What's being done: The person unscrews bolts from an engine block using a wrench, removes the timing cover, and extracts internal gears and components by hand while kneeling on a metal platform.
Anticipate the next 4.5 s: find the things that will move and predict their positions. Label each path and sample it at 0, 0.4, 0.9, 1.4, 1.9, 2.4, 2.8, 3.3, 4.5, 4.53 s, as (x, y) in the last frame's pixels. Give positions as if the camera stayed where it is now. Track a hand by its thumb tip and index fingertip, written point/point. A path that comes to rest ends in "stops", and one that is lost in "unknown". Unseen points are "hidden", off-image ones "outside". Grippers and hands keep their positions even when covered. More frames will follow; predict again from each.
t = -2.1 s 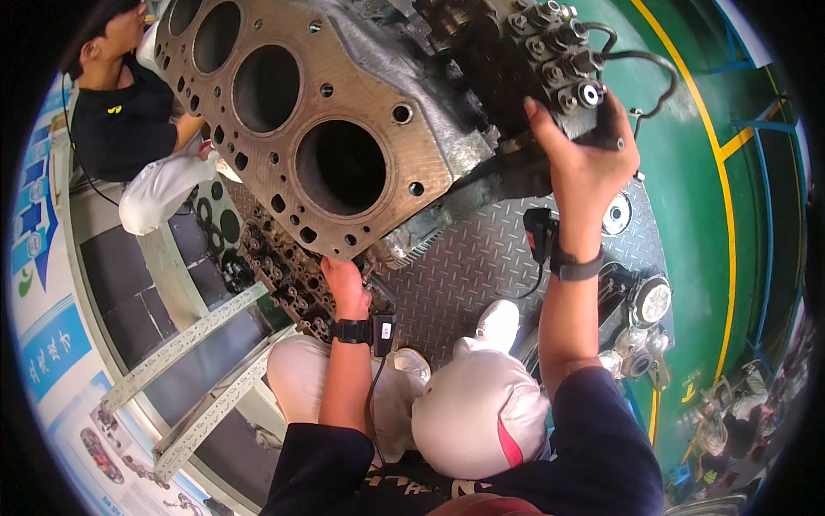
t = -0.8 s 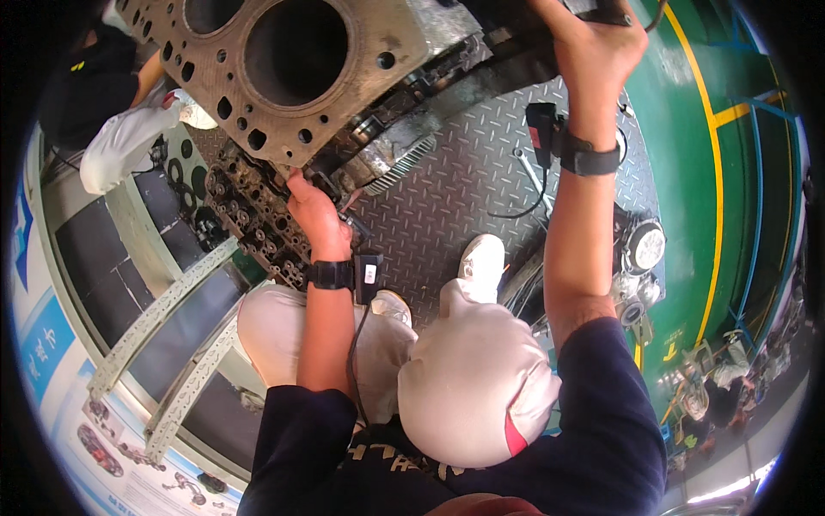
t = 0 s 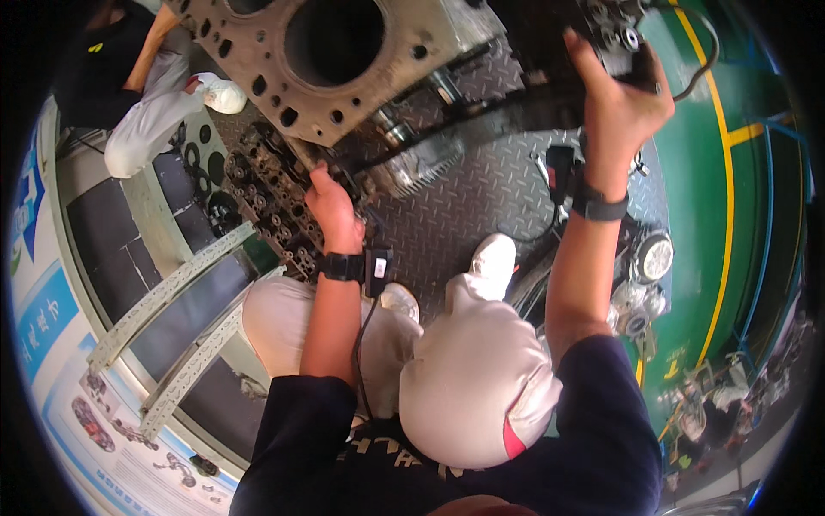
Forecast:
dark timing housing with injection pump: (528, 107) (512, 123) (515, 127) (510, 137) (511, 137) (518, 133) (518, 131) (523, 131) (544, 125) (548, 123)
large steel timing gear: (432, 177) (424, 183) (415, 192) (415, 191) (423, 205) (433, 203) hidden hidden hidden hidden
steel camshaft: (385, 124) (370, 131) (391, 142) (378, 131) (386, 136) (391, 136) (393, 131) (394, 134) (408, 143) (410, 141)
left hand: (315, 165)/(329, 163) (311, 176)/(328, 169) (318, 159)/(336, 165) (316, 157)/(334, 169) (331, 182)/(350, 181) (337, 184)/(350, 180) (347, 200)/(363, 195) (356, 204)/(365, 200) (393, 181)/(389, 155) (395, 179)/(392, 153)
right hand: (574, 36)/(604, 32) (579, 43)/(617, 37) (592, 77)/(613, 71) (595, 78)/(613, 73) (585, 68)/(609, 58) (595, 83)/(614, 73) (603, 86)/(619, 76) (605, 90)/(623, 77) (598, 96)/(623, 81) (599, 95)/(624, 81)

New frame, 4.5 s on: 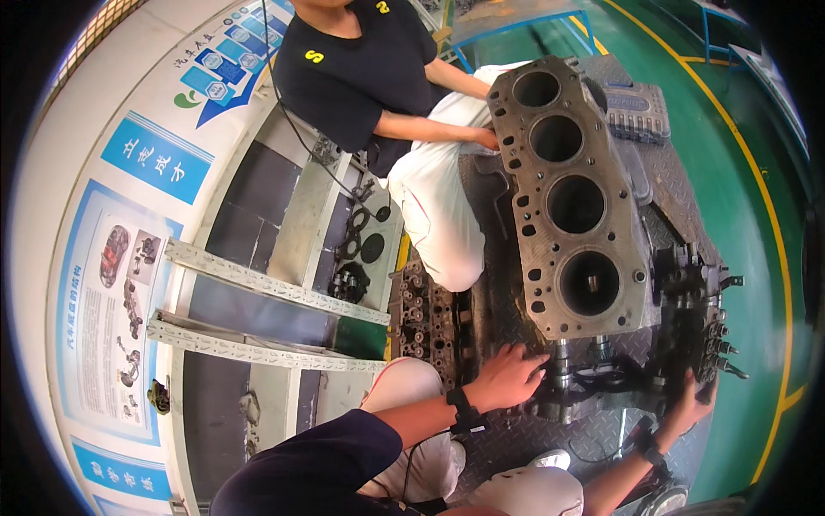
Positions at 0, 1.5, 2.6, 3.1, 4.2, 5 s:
dark timing housing with injection pump: (651, 383) (649, 381) (642, 387) (635, 391) (636, 364) (642, 343)
steel camshaft: (562, 356) (580, 350) (569, 345) (558, 340) (564, 339) (564, 344)
left hand: (539, 376)/(545, 357) (544, 388)/(564, 372) (537, 390)/(533, 369) (522, 374)/(529, 360) (530, 361)/(532, 381) (522, 346)/(519, 361)
right hand: (691, 371)/(712, 362) (709, 368)/(718, 363) (712, 357)/(725, 355) (692, 363)/(697, 368) (678, 352)/(698, 341) (671, 331)/(699, 335)

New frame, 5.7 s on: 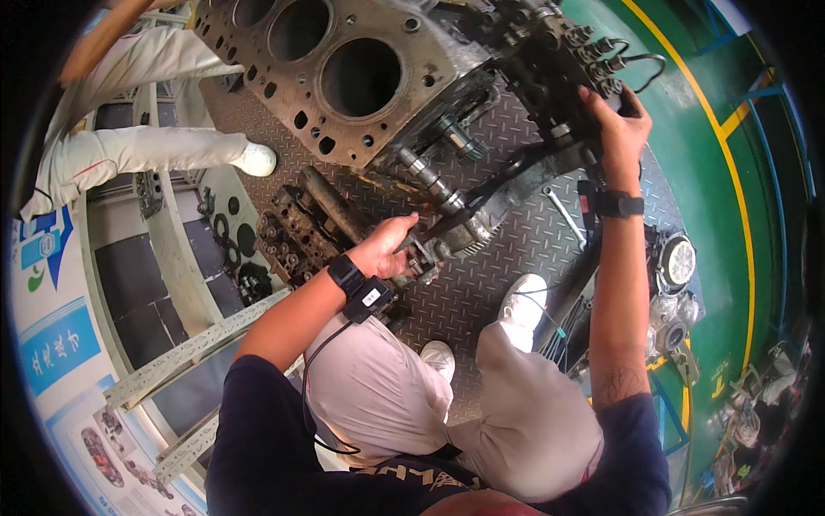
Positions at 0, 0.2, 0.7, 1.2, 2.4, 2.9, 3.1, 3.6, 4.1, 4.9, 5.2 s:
dark timing housing with injection pump: (548, 155) (553, 160) (565, 209) (571, 191) (568, 196) (577, 189) (585, 187) stops
large steel timing gear: (474, 237) (468, 242) (477, 269) (488, 270) (498, 274) stops
steel camshaft: (423, 174) (424, 178) (421, 189) (436, 191) (427, 192) (437, 194) (441, 202) stops
left hand: (416, 211)/(431, 233) (405, 210)/(420, 228) (421, 235)/(433, 254) (430, 244)/(449, 263) (437, 247)/(451, 258) (433, 231)/(434, 240) (432, 242)/(440, 251) (327, 275)/(344, 270) (225, 441)/(238, 436) (268, 489)/(282, 476) (348, 325)/(361, 321)
right hand: (583, 89)/(601, 80) (593, 96)/(605, 88) (622, 148)/(637, 141) (598, 115)/(617, 108) (593, 115)/(612, 114) (591, 115)/(610, 112) (602, 110)/(615, 108) (635, 138)/(641, 147) outside unknown

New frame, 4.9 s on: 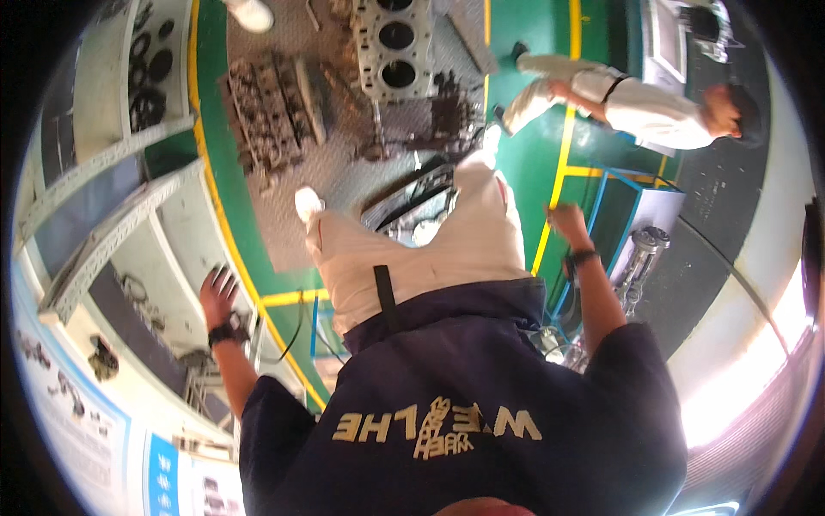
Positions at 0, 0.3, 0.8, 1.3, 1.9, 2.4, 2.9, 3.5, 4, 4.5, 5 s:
left hand: (207, 272)/(215, 262) (307, 157)/(305, 158) (351, 142)/(345, 152) (346, 142)/(343, 152) (343, 144)/(342, 148) (340, 146)/(340, 154) (345, 145)/(346, 151) (330, 151)/(336, 152) (374, 170)/(364, 166) (381, 173)/(373, 174) (360, 170)/(371, 167)
right hand: (536, 212)/(543, 217) (476, 131)/(485, 137) (457, 138)/(460, 139) (448, 123)/(456, 117) (452, 136)/(459, 135) (451, 135)/(457, 131) (451, 131)/(458, 129) (452, 124)/(459, 120) (393, 160)/(382, 164) (393, 161)/(387, 166) (411, 155)/(412, 160)

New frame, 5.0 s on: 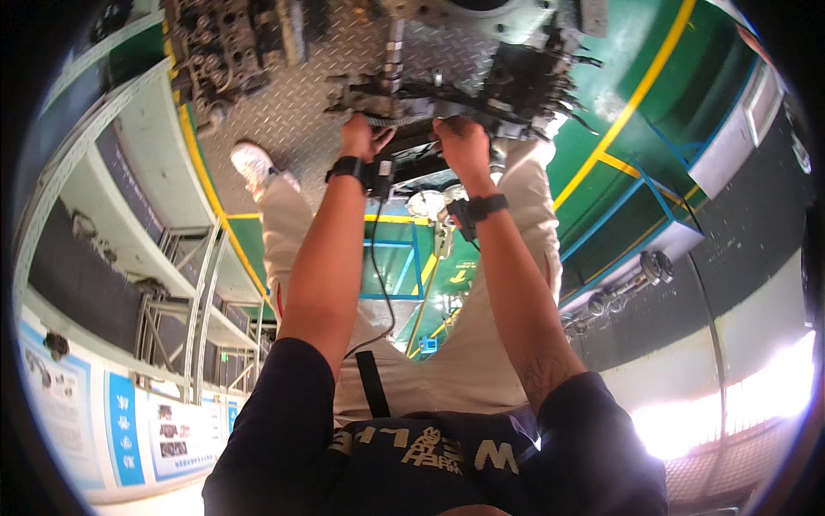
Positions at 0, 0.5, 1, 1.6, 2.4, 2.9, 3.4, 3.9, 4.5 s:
dark timing housing with injection pump: (480, 107) (468, 112) (466, 109) (482, 90) stops
large steel timing gear: (380, 123) (373, 125) (368, 120) (383, 111) (393, 167) (322, 161) (262, 186) (324, 160) outside
left hand: (353, 110)/(372, 108) (352, 111)/(366, 106) (331, 111)/(352, 105) (353, 104)/(368, 103) (362, 166)/(375, 162) (306, 158)/(322, 152) (255, 193)/(267, 181) (309, 170)/(323, 159) outside
right hand: (440, 117)/(440, 124) (543, 27)/(565, 21) (523, 48)/(521, 42) (549, 34)/(572, 34) (544, 22)/(569, 18) (540, 47)/(581, 32) (368, 147)/(376, 140) (349, 156)/(358, 147) outside

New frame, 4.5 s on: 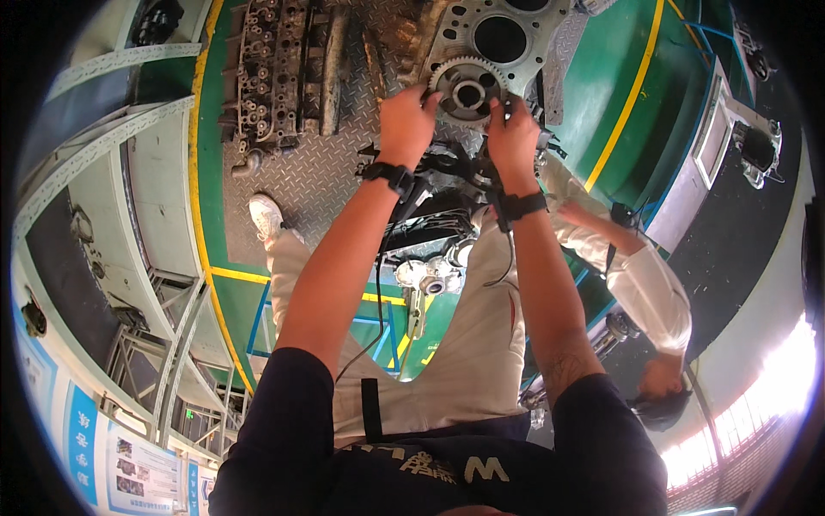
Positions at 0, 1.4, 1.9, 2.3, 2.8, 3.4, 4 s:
dark timing housing with injection pump: (470, 174) (472, 175) (467, 166) (461, 177) (425, 202) (401, 227) (374, 257)
large steel timing gear: (468, 93) (461, 114) stops
left hand: (436, 96)/(424, 90) (376, 144)/(378, 153) (357, 146)/(363, 152) (351, 162)/(357, 160) (320, 179)/(320, 185) (294, 214)/(296, 220) (260, 263)/(266, 260)
right hand: (490, 107)/(501, 98) (415, 197)/(417, 197) (501, 154)/(536, 157) (499, 173)/(537, 172) (463, 199)/(498, 196) (445, 234)/(485, 227) (426, 245)/(473, 224)

